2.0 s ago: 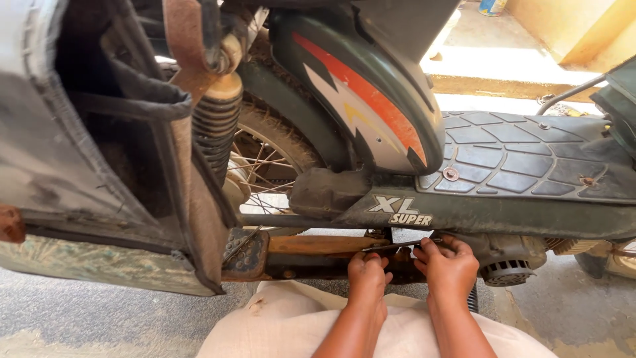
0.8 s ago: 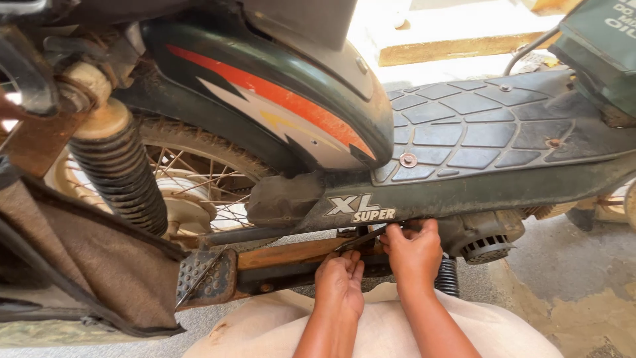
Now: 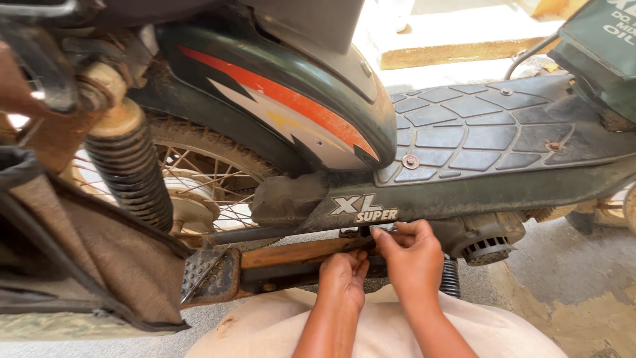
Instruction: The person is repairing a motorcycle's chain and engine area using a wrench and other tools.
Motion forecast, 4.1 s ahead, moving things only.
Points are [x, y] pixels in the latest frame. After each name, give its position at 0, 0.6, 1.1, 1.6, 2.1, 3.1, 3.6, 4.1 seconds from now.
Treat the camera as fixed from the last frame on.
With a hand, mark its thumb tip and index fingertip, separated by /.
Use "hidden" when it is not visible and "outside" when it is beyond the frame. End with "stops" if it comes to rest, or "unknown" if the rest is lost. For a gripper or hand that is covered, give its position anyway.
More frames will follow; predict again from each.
dark metal wrench: [371, 244] [385, 251] [378, 245] [377, 242] [377, 238] [363, 245] [362, 246] [367, 246]
left hand: [354, 260]/[352, 248] [341, 254]/[351, 252] [339, 249]/[347, 246] [343, 246]/[350, 249] [341, 244]/[344, 247] [331, 252]/[343, 248] [332, 252]/[348, 249] [336, 255]/[345, 251]
right hand: [379, 232]/[397, 231] [405, 252]/[403, 240] [401, 241]/[408, 233] [397, 234]/[406, 228] [395, 229]/[400, 235] [376, 232]/[378, 237] [378, 232]/[379, 236] [381, 233]/[380, 243]

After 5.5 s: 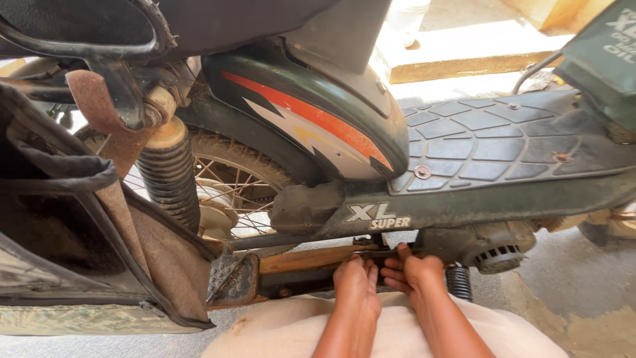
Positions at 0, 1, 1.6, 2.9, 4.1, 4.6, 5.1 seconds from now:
dark metal wrench: [383, 255] [374, 255] [375, 255] [375, 255] [373, 257] [361, 263] [344, 276]
left hand: [358, 257]/[359, 253] [357, 251]/[353, 268] [364, 249]/[356, 265] [359, 245]/[360, 266] [351, 248]/[355, 265] [344, 241]/[338, 255] [335, 279]/[329, 282]
right hand: [399, 244]/[393, 255] [399, 249]/[388, 252] [395, 251]/[396, 256] [386, 259]/[393, 259] [386, 262]/[390, 264] [358, 283]/[365, 287] [337, 278]/[330, 282]

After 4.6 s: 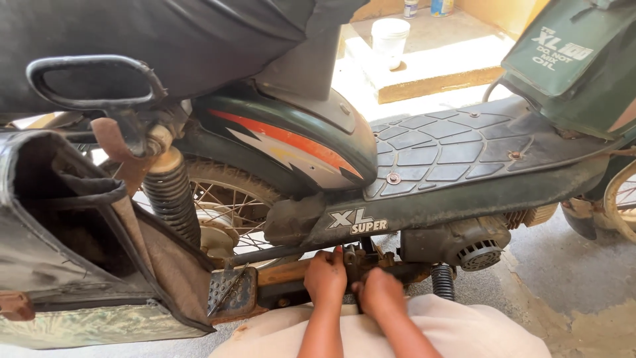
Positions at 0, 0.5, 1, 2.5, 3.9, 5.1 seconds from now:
dark metal wrench: [356, 266] [341, 280] [335, 283] [337, 260] [360, 256] [361, 260]
left hand: [339, 247]/[335, 262] [332, 282]/[327, 286] [334, 271]/[333, 269] [322, 257]/[315, 255] [363, 255]/[347, 249] [337, 257]/[339, 253]
right hand: [354, 285]/[361, 289] [335, 283]/[329, 287] [342, 269]/[336, 272] [351, 257]/[342, 268] [357, 268]/[353, 267] [369, 262]/[382, 258]

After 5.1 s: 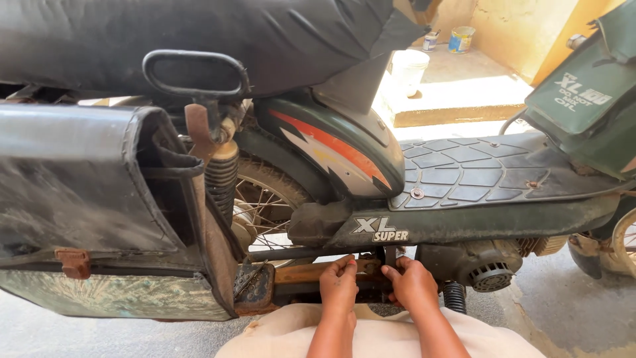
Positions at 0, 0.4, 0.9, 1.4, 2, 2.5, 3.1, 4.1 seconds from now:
dark metal wrench: [376, 266] [380, 282] [355, 269] [357, 274] [357, 276] [358, 272] [356, 276] [402, 292]
left hand: [353, 261]/[355, 257] [364, 252]/[355, 253] [328, 250]/[333, 253] [328, 260]/[328, 258] [329, 268]/[325, 271] [333, 259]/[323, 259] [332, 270]/[321, 271] [410, 298]/[408, 286]
right hand: [383, 269]/[395, 267] [363, 286]/[367, 274] [388, 270]/[386, 266] [392, 274]/[389, 270] stops

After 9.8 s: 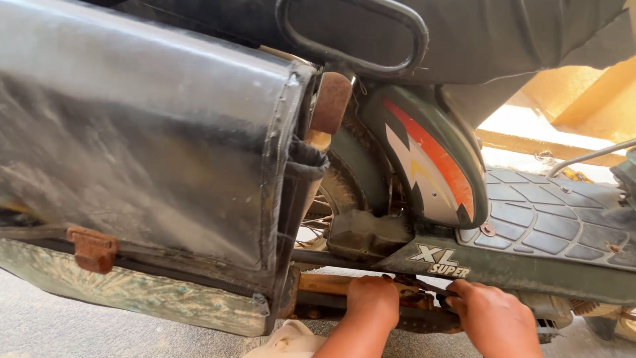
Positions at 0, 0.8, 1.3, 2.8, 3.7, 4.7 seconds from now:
dark metal wrench: [427, 286] [437, 279] [452, 283] hidden hidden hidden
left hand: [385, 311]/[383, 304] [400, 319]/[383, 305] [470, 285]/[465, 266] [468, 275]/[455, 253] [474, 284]/[455, 261] [473, 283]/[455, 260]
right hand: [451, 304]/[453, 293] [445, 280]/[457, 279] [442, 281]/[452, 285] [436, 274]/[442, 272] [431, 277]/[423, 281] [429, 275]/[420, 275]

